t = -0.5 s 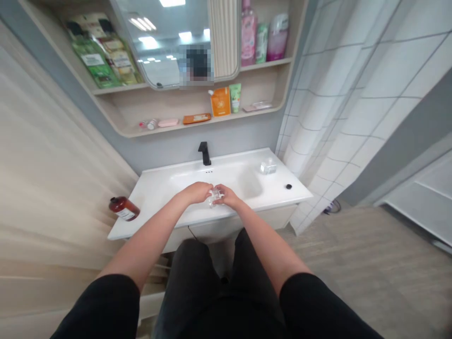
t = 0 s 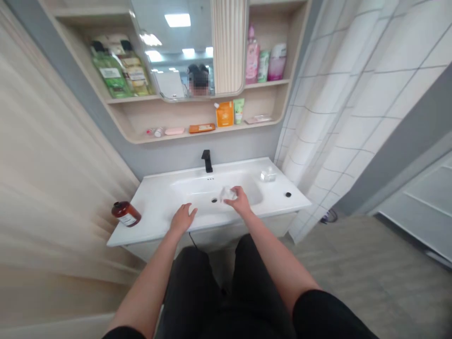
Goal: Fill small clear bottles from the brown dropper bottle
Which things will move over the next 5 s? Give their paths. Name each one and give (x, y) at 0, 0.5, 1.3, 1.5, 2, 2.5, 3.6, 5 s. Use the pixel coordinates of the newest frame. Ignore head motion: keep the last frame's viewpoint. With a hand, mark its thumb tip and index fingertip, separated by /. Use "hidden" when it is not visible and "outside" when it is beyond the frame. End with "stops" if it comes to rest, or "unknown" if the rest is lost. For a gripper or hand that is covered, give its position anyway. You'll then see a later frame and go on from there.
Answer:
small clear bottle: (228, 195) (276, 181) stops
brown bottle with white label: (126, 214) (126, 214) (128, 213) (127, 213) (218, 222) (219, 229) (214, 241) (242, 228)
small black bottle cap: (288, 194) (289, 194) (291, 194) (289, 194) (250, 213) (228, 222) (221, 225) hidden
left hand: (195, 206)/(193, 203) (197, 212)/(195, 213) (138, 206)/(113, 203) (137, 209)/(121, 207) (221, 233)/(215, 211) (223, 238)/(221, 215) (221, 250)/(222, 222) (234, 245)/(228, 216)
right hand: (224, 199)/(232, 191) (274, 186)/(286, 180) (287, 196)/(294, 196) (290, 196)/(293, 195) (250, 217)/(250, 215) (231, 227)/(229, 225) (219, 228)/(225, 227) (244, 216)/(253, 222)

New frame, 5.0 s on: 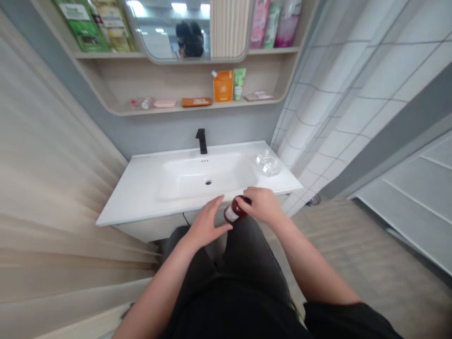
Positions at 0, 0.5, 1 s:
brown bottle with white label: (236, 209) (285, 176) (285, 175)
left hand: (228, 225)/(223, 198) (167, 194)/(164, 191) (168, 195)/(165, 194)
right hand: (238, 198)/(246, 204) (285, 164)/(292, 168) (300, 167)/(302, 168)

